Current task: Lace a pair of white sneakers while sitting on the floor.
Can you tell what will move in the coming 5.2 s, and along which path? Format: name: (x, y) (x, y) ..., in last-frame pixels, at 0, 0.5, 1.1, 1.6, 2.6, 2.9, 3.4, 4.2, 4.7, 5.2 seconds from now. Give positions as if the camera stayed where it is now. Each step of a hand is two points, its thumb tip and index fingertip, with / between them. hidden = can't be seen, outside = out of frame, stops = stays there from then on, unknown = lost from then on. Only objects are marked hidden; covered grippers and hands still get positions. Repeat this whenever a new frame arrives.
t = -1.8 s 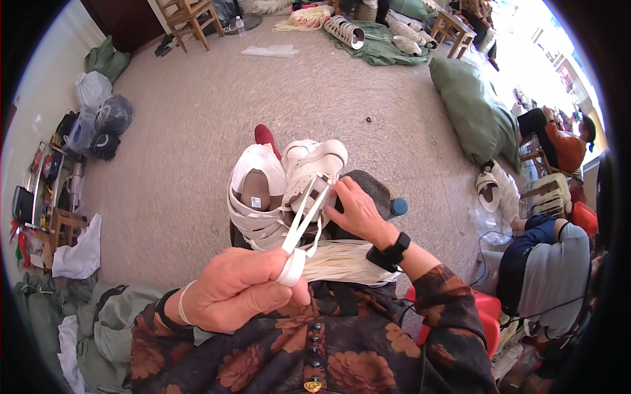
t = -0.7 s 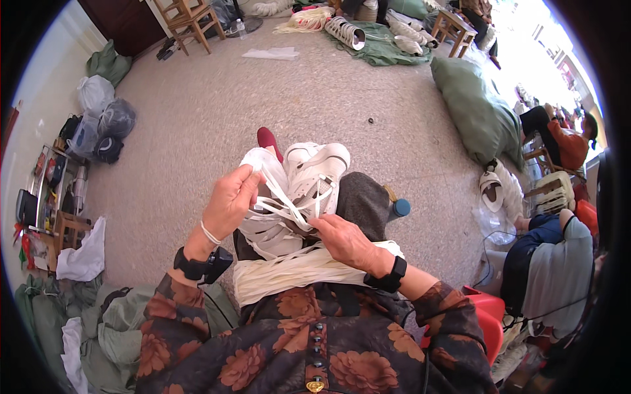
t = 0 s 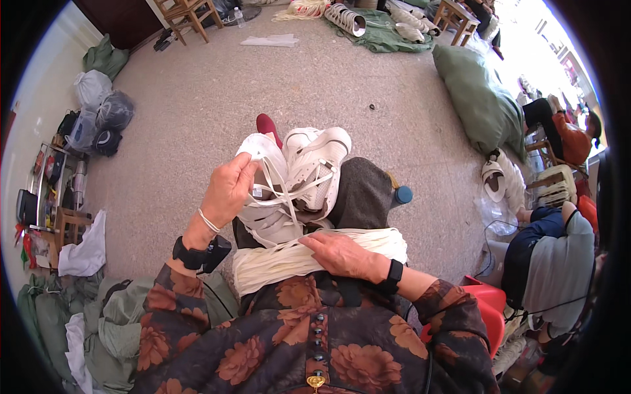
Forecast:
white shoelace: (286, 197) (307, 195) (315, 196) (331, 189) (324, 170) (326, 170) (327, 170) (328, 179) (336, 180) (334, 176)
left hand: (255, 163)/(257, 174) (270, 211)/(283, 229) (280, 185)/(277, 172) (326, 192)/(325, 193) (239, 165)/(239, 168) (171, 173)/(170, 176) (251, 146)/(247, 144) (324, 191)/(316, 188) (335, 193)/(331, 181) (335, 191)/(331, 179)
right hand: (317, 254)/(303, 239) (319, 220)/(309, 211) (327, 188)/(319, 186) (350, 211)/(344, 214) (427, 191)/(425, 206) (496, 214)/(491, 226) (417, 183)/(413, 180) (361, 186)/(363, 192) (342, 196)/(342, 204) (349, 189)/(343, 187)

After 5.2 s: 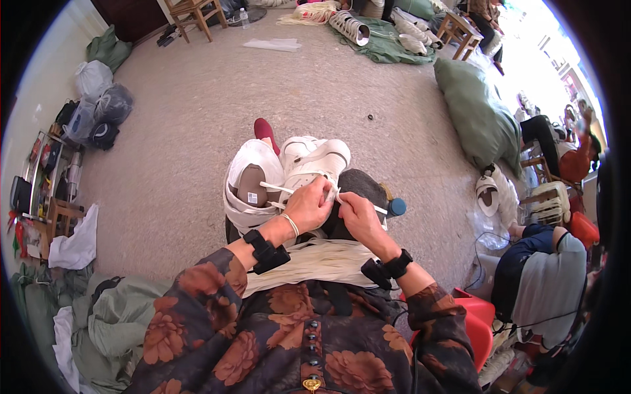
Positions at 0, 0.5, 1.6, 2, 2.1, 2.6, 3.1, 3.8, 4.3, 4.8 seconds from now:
white shoelace: (328, 187) (324, 184) (325, 180) (324, 180) (323, 180) (324, 180) (324, 179) (319, 178) (303, 177) (318, 170)
left hand: (329, 202)/(325, 190) (329, 202)/(325, 189) (327, 203)/(327, 189) (327, 202)/(327, 187) (327, 203)/(326, 188) (326, 203)/(325, 189) (327, 202)/(327, 188) (323, 192)/(325, 192) (249, 185)/(248, 184) (305, 134)/(311, 136)
right hand: (342, 201)/(337, 198) (341, 198)/(338, 199) (337, 190)/(341, 193) (336, 187)/(339, 190) (336, 192)/(339, 196) (334, 190)/(336, 199) (333, 191)/(335, 196) (327, 201)/(337, 196) (336, 191)/(338, 180) (332, 191)/(334, 189)

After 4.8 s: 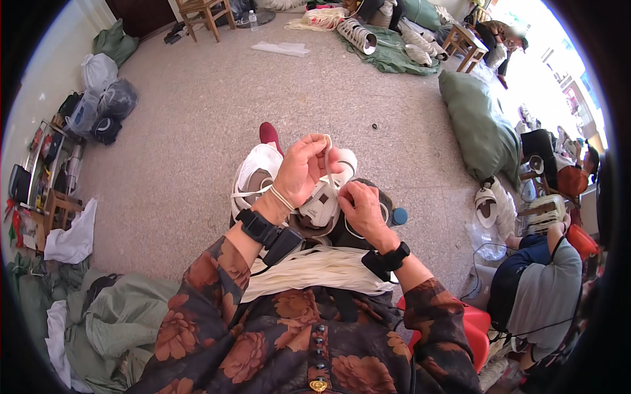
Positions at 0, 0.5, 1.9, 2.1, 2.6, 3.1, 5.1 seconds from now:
white shoelace: (330, 177) (313, 200) (331, 194) (328, 194) (331, 186) (340, 191) (338, 191)
left hand: (321, 142)/(327, 144) (277, 183)/(276, 188) (322, 202)/(329, 191) (311, 202)/(313, 196) (279, 191)/(282, 187) (309, 180)/(312, 178) (315, 186)/(314, 182)
right hand: (342, 199)/(344, 197) (341, 201)/(343, 199) (345, 213)/(346, 204) (341, 207)/(343, 197) (382, 171)/(378, 172) (436, 199)/(432, 199) (330, 195)/(333, 192)

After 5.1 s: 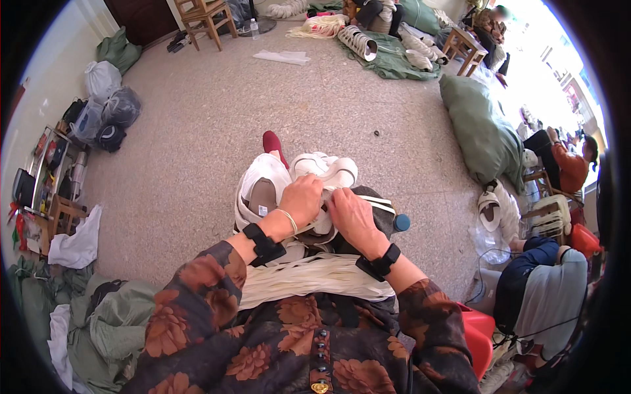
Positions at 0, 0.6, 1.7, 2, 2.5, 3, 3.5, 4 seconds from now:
white shoelace: (340, 199) (341, 195) (344, 206) (338, 203) (340, 202) (352, 217) (387, 213) (385, 219)
left hand: (318, 194)/(317, 190) (321, 190)/(319, 193) (336, 196)/(331, 197) (311, 198)/(312, 197) (315, 174)/(318, 176) (325, 196)/(325, 190) (320, 215)/(321, 207) (308, 203)/(310, 198)
right hand: (332, 203)/(335, 199) (350, 214)/(356, 216) (403, 224)/(404, 229) (357, 213)/(362, 205) (377, 233)/(375, 227) (410, 264)/(407, 264) (491, 238)/(482, 246) (498, 246)/(496, 240)

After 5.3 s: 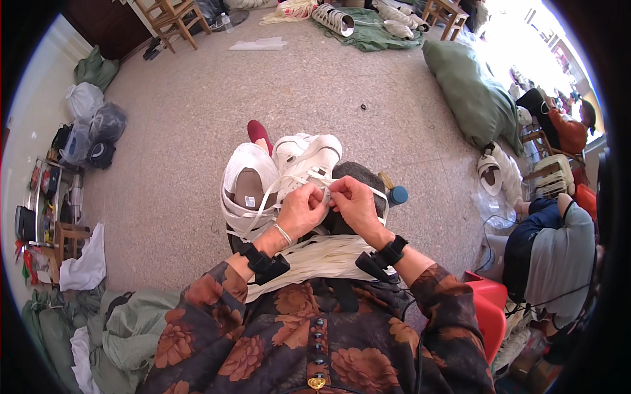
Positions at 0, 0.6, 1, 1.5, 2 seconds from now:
white shoelace: (320, 182) (324, 180) (323, 180) (321, 179) (303, 183)
left hand: (324, 203)/(320, 201) (321, 198)/(322, 198) (320, 192)/(321, 189) (301, 199)/(300, 198) (256, 186)/(265, 188)
right hand: (334, 192)/(331, 190) (339, 193)/(335, 190) (334, 191)/(336, 189) (338, 194)/(337, 189) (331, 180)/(334, 175)

